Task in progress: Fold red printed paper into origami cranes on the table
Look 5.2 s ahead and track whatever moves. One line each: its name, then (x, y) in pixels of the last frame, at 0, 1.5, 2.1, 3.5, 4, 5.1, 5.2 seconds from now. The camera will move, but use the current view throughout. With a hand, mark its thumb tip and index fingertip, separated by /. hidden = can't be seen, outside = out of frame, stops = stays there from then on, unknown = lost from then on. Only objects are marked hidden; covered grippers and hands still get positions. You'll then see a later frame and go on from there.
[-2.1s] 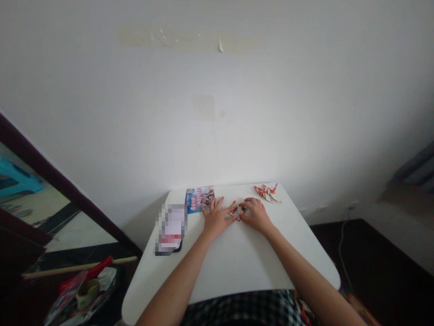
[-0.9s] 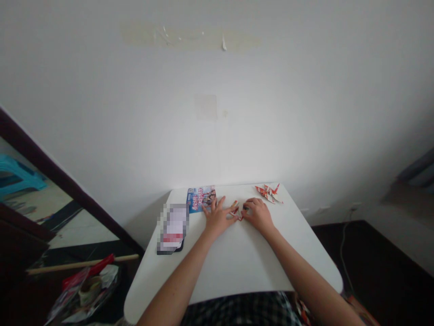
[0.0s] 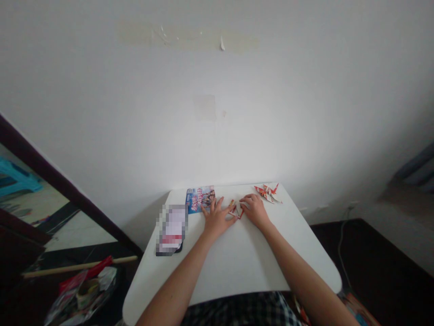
left hand: (236, 219)/(235, 206) (229, 220)/(232, 214) (229, 214)/(230, 216) (229, 211)/(229, 209) stops
right hand: (243, 205)/(240, 202) (244, 211)/(235, 207) (239, 214)/(237, 212) (237, 212)/(235, 211) (237, 214)/(238, 216) stops

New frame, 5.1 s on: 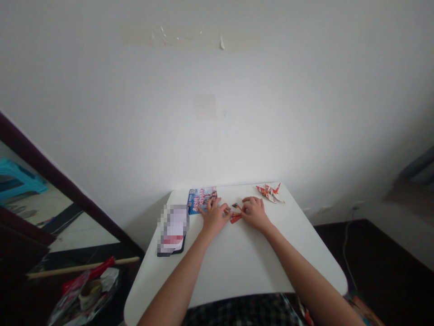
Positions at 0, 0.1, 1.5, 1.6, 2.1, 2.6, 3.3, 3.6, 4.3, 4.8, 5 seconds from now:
right hand: (241, 212)/(242, 215) (240, 212)/(242, 215) (239, 213)/(239, 213) (239, 213)/(239, 213) (240, 212)/(239, 212) (241, 213)/(238, 211) (237, 213)/(238, 212) (236, 214)/(238, 212) (239, 213)/(237, 210) (243, 208)/(243, 204) (244, 207)/(244, 204)

